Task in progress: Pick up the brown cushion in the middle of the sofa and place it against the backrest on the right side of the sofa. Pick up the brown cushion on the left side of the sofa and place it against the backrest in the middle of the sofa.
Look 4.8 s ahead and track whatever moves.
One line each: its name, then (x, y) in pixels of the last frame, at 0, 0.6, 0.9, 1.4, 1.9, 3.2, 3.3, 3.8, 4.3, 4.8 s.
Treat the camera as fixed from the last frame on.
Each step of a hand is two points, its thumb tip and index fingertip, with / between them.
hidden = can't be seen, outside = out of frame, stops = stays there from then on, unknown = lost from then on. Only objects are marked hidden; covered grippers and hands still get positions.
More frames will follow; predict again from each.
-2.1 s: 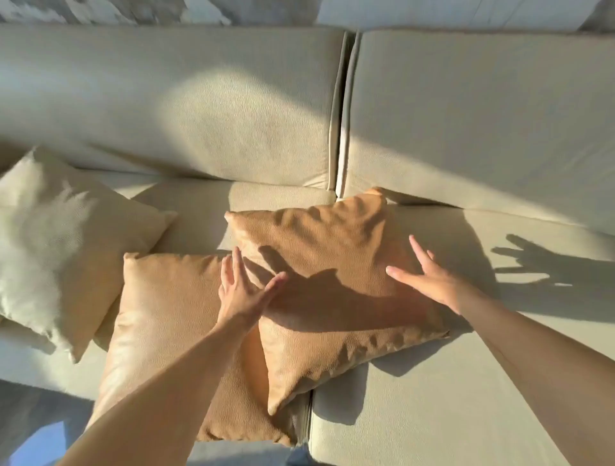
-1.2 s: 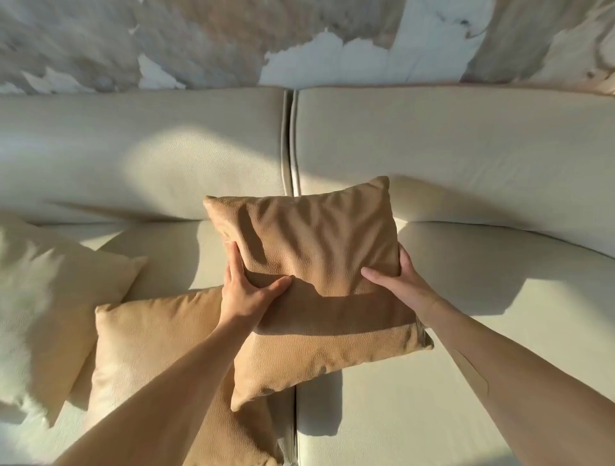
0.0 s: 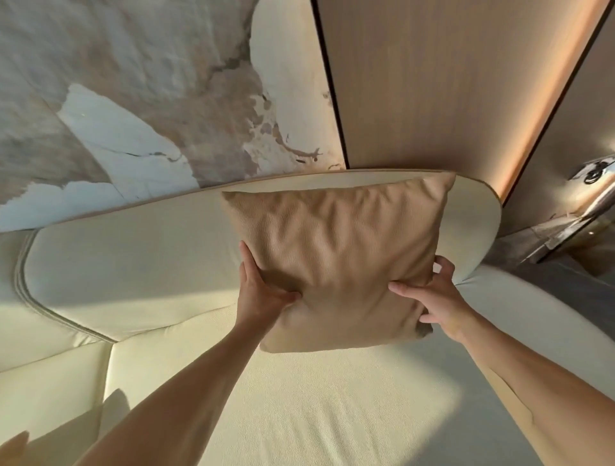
brown leather cushion: (341, 264) (348, 277) (346, 275) (355, 279) stops
brown leather cushion: (12, 450) (12, 450) (12, 450) (12, 450) (12, 450) (12, 450) (12, 450) (12, 450) outside (79, 434)
left hand: (302, 297)/(247, 244) (313, 307)/(275, 259) (306, 305)/(272, 257) (273, 324)/(219, 266) outside outside outside outside outside outside
right hand: (387, 284)/(426, 252) (384, 292)/(407, 267) (378, 288)/(407, 262) (351, 302)/(372, 255) (143, 398)/(171, 316) outside outside outside outside outside

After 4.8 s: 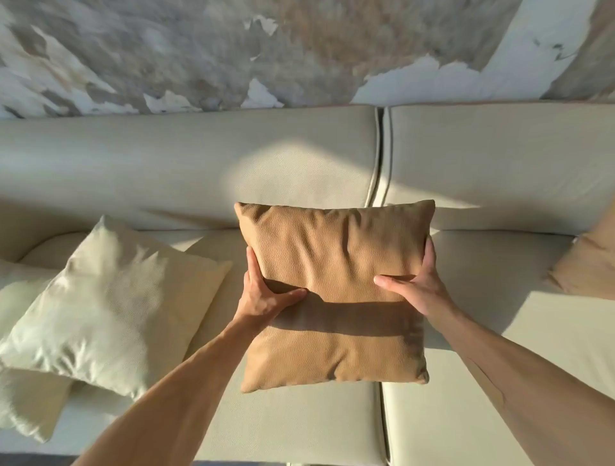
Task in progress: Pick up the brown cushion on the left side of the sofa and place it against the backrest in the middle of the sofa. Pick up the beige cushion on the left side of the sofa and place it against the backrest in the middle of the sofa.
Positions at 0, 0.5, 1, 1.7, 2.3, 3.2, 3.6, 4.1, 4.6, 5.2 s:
brown leather cushion: (336, 293) (407, 224) (399, 225) (392, 218) stops
beige leather cushion: (115, 307) (115, 307) (115, 307) (115, 307) (115, 307) (115, 307) (115, 307) (115, 307) (137, 313) (169, 296)
left hand: (313, 289)/(258, 244) (398, 237)/(360, 176) (396, 237)/(351, 193) (388, 241)/(335, 195) (58, 407)/outside outside outside (9, 338)/outside (61, 318)/(8, 341) (76, 281)/(30, 264)
right hand: (378, 276)/(431, 233) (480, 220)/(538, 175) (457, 222)/(505, 184) (480, 231)/(499, 188) (289, 279)/(297, 196) outside/(38, 269) (59, 280)/(110, 229) (85, 271)/(128, 234) (112, 271)/(153, 235) (152, 255)/(205, 233)

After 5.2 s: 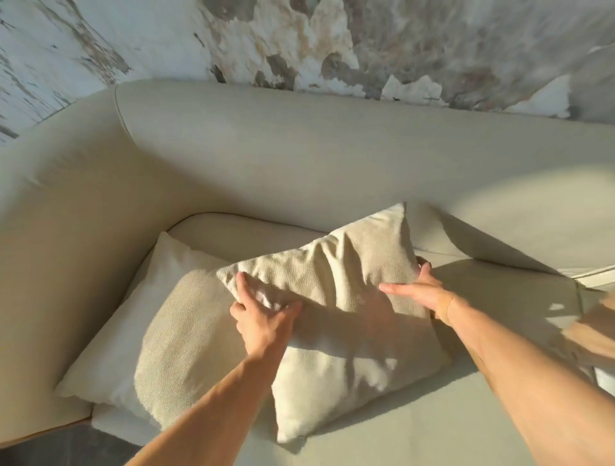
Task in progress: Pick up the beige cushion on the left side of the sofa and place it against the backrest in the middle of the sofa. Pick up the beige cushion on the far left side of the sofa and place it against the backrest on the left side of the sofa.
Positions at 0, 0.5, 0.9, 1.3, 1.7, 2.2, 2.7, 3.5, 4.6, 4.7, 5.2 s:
beige leather cushion: (341, 317) (425, 236) (420, 240) (415, 240) (411, 232) stops
beige leather cushion: (159, 336) (159, 336) (159, 336) (159, 336) (159, 336) (159, 336) (159, 336) (197, 340) (204, 206) (202, 202) (201, 199)
left hand: (306, 301)/(251, 267) (393, 221)/(351, 157) (397, 215)/(362, 152) (385, 217)/(350, 158) (356, 229)/(306, 179) (151, 292)/(89, 268) (86, 333)/(43, 351) (122, 317)/(77, 321) (138, 178)/(93, 134) (140, 175)/(95, 131) (145, 173)/(102, 132)
right hand: (383, 283)/(427, 261) (493, 231)/(561, 232) (498, 239)/(542, 242) (487, 234)/(530, 238) (461, 255)/(491, 253) (272, 263)/(306, 228) (175, 271)/(209, 236) (191, 281)/(246, 269) (227, 191)/(289, 188) (224, 187)/(284, 184) (227, 180)/(282, 174)

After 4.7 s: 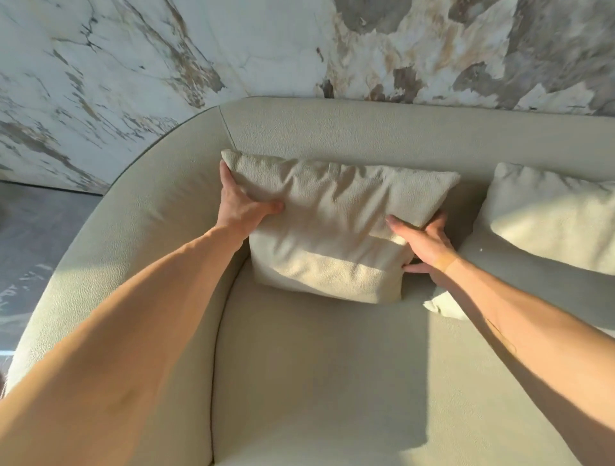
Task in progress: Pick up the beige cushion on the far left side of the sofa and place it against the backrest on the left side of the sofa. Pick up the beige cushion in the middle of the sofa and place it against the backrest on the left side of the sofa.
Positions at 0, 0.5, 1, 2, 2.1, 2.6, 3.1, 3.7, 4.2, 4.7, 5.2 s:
beige leather cushion: (548, 240) (548, 240) (548, 240) (548, 240) (548, 240) (548, 240) (548, 240) (548, 240) (543, 251) (558, 238) (614, 254)
beige leather cushion: (333, 229) (319, 223) (319, 222) (316, 215) (316, 215) (313, 216) (300, 217) stops
left hand: (287, 207)/(226, 160) (276, 202)/(222, 158) (262, 214)/(237, 203) (270, 246)/(248, 213) (270, 244)/(247, 214) (259, 229)/(224, 196) (291, 222)/(243, 179) (553, 285)/(479, 231) (536, 279)/(472, 233) (533, 280)/(496, 243) (596, 279)/(541, 242)
right hand: (386, 216)/(432, 207) (368, 206)/(418, 195) (358, 249)/(396, 219) (349, 255)/(381, 222) (345, 255)/(380, 224) (362, 248)/(404, 208) (421, 264)/(464, 221) outside outside outside outside

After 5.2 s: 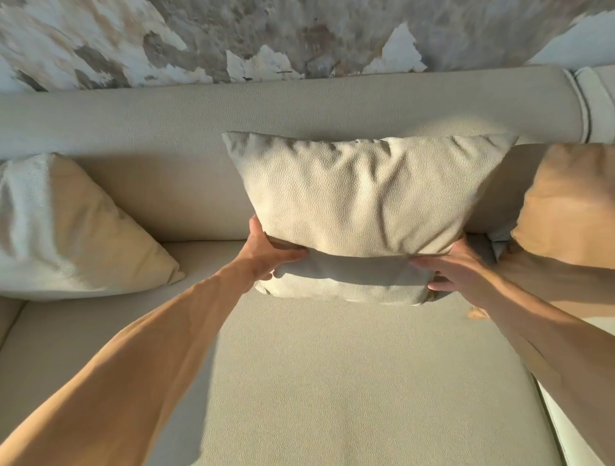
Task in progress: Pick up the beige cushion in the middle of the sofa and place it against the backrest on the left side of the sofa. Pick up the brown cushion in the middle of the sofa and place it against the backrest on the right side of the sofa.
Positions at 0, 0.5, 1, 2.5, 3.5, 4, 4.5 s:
beige leather cushion: (360, 219) (360, 218) (347, 217) (328, 228) stops
left hand: (308, 250)/(273, 220) (310, 250)/(266, 225) (296, 245)/(249, 219) (181, 274)/(109, 175) unknown
right hand: (407, 266)/(423, 235) (408, 260)/(417, 238) (389, 258)/(405, 252) (408, 286)/(472, 175) unknown

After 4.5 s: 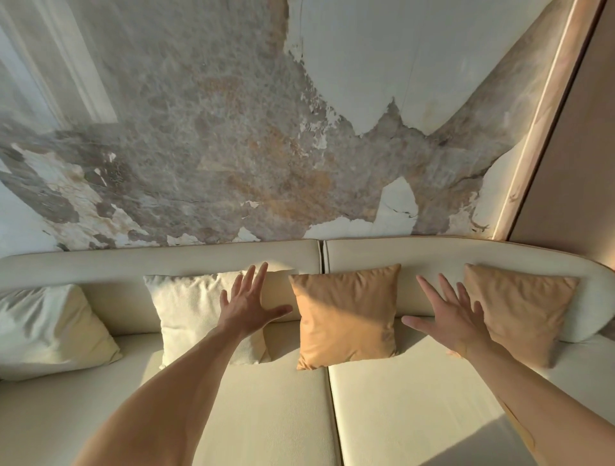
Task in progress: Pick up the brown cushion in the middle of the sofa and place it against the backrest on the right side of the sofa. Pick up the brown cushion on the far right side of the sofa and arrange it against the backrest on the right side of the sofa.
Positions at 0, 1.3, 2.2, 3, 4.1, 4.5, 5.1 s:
brown leather cushion: (346, 317) (347, 311) (387, 306) (389, 306) (384, 313) stops
left hand: (293, 307)/(265, 263) (331, 334)/(299, 307) (367, 323)/(345, 303) (369, 324)/(343, 305) (380, 315)/(354, 284) (399, 300)/(375, 256) (513, 296)/(470, 241)
right hand: (404, 314)/(423, 274) (379, 323)/(395, 297) (412, 319)/(422, 300) (416, 320)/(427, 303) (432, 312)/(440, 289) (469, 307)/(474, 272) outside

